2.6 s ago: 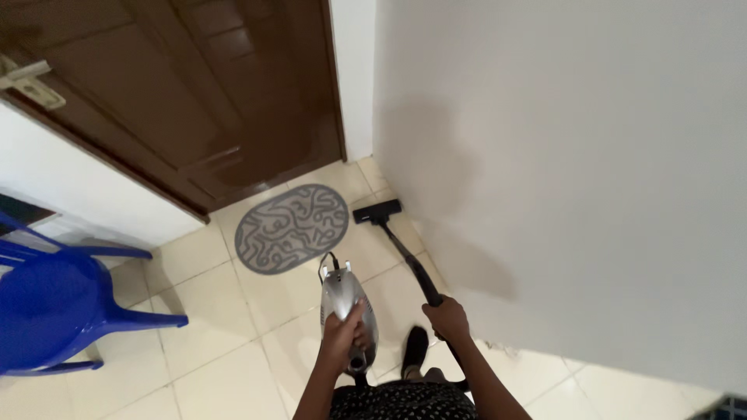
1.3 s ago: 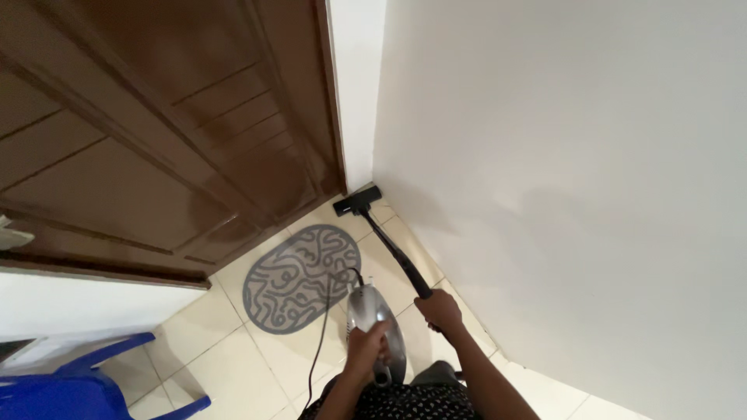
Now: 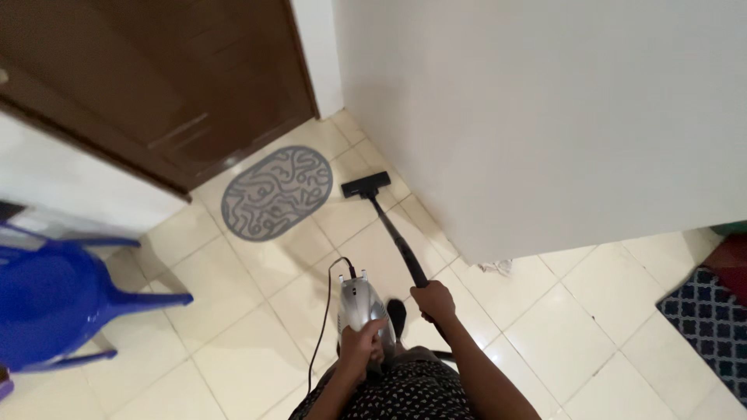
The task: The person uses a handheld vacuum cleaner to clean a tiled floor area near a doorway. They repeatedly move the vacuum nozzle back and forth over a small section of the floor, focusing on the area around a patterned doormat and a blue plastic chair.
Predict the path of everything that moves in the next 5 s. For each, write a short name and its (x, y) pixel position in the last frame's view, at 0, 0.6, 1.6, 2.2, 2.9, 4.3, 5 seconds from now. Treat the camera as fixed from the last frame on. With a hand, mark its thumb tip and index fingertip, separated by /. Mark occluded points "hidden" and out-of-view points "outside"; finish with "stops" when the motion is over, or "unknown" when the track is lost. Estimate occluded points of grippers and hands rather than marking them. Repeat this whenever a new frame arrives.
silver handheld vacuum cleaner body: (363, 318) (365, 354) (484, 372) (420, 300) (382, 209) (377, 244) (447, 304)
black vacuum wand with floor nozzle: (400, 245) (400, 280) (484, 305) (433, 241) (402, 148) (401, 183) (454, 249)
left hand: (383, 320)/(374, 336) (387, 360)/(375, 375) (508, 379)/(495, 394) (444, 305)/(436, 320) (402, 204)/(401, 219) (395, 241)/(392, 257) (472, 303)/(464, 316)
right hand: (414, 289)/(419, 300) (415, 332)/(421, 338) (511, 359)/(514, 366) (458, 291)/(466, 300) (423, 187)/(432, 195) (423, 223)/(431, 232) (490, 299)/(495, 309)

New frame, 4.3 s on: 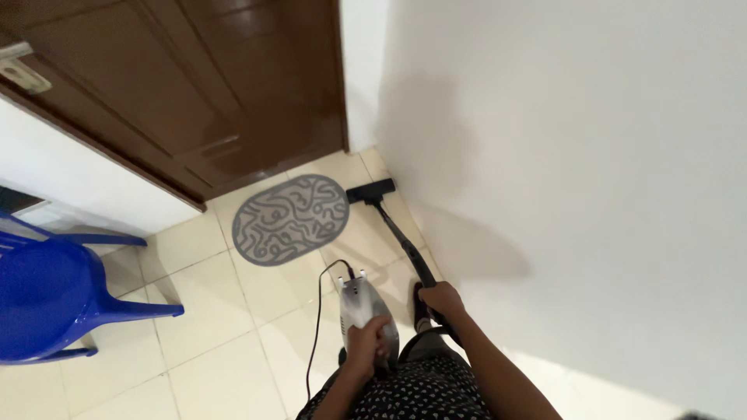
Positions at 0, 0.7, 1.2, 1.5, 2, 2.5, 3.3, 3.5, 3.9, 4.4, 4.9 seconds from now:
silver handheld vacuum cleaner body: (366, 316) (425, 399) outside outside (408, 321) (372, 263) (391, 289) (405, 310) (422, 377) (390, 415) (371, 329)
black vacuum wand with floor nozzle: (409, 247) (448, 332) (481, 375) (466, 353) (429, 257) (403, 188) (416, 213) (424, 240) (431, 299) (425, 325) (413, 245)
left hand: (386, 317)/(378, 334) (452, 404)/(441, 417) outside outside (431, 327)/(420, 339) (386, 263)/(375, 276) (406, 288)/(397, 303) (424, 312)/(414, 326) (442, 377)/(434, 394) (411, 411)/outside (389, 331)/(379, 346)
right hand: (422, 294)/(428, 306) (475, 398)/(478, 408) outside (488, 411)/outside (449, 310)/(456, 319) (417, 231)/(422, 237) (431, 259)/(433, 267) (437, 290)/(442, 300) (440, 355)/(446, 364) (431, 372)/(436, 378) (414, 289)/(419, 295)

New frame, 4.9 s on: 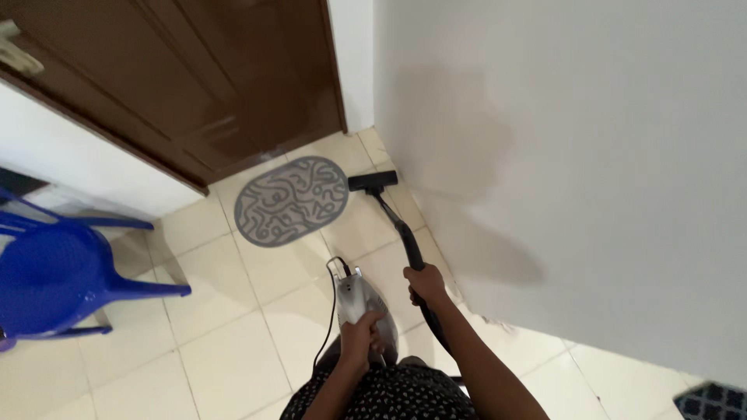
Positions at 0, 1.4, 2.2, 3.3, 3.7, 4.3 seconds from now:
silver handheld vacuum cleaner body: (362, 312) (357, 412) (302, 394) outside outside (270, 376)
black vacuum wand with floor nozzle: (403, 229) (400, 323) (376, 292) (347, 388) (341, 408) (350, 312)
left hand: (380, 313)/(371, 329) (379, 412)/outside (325, 394)/(313, 411) outside outside (289, 381)/(274, 393)
right hand: (405, 272)/(410, 279) (406, 382)/(409, 389) (375, 344)/(382, 340) outside outside (342, 366)/(347, 369)

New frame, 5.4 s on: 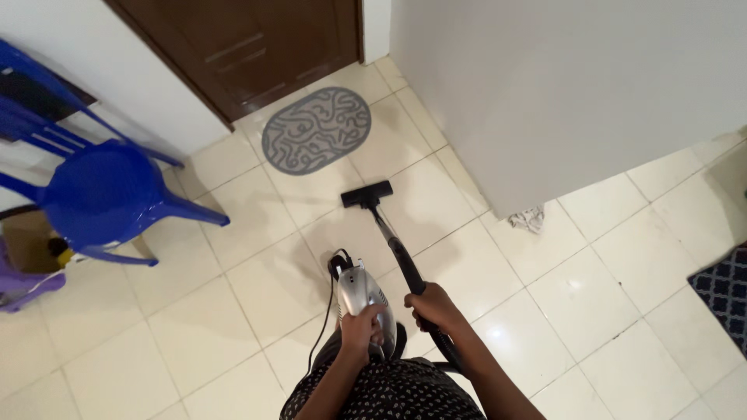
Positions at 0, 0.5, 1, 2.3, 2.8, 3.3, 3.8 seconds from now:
silver handheld vacuum cleaner body: (363, 307) (337, 325) (297, 305) (291, 363) (211, 346) (190, 308) (182, 280)
black vacuum wand with floor nozzle: (394, 245) (377, 250) (363, 199) (305, 273) (242, 242) (215, 194) (195, 155)
left hand: (382, 306)/(373, 319) (357, 323)/(346, 337) (315, 303)/(306, 317) (310, 355)/(306, 373) (231, 335)/(226, 352) (208, 296)/(208, 311) (199, 268)/(202, 283)
right hand: (406, 301)/(411, 303) (384, 304)/(389, 306) (368, 238)/(377, 244) (332, 320)/(337, 320) (261, 284)/(268, 286) (235, 235)/(243, 236) (203, 190)/(212, 190)

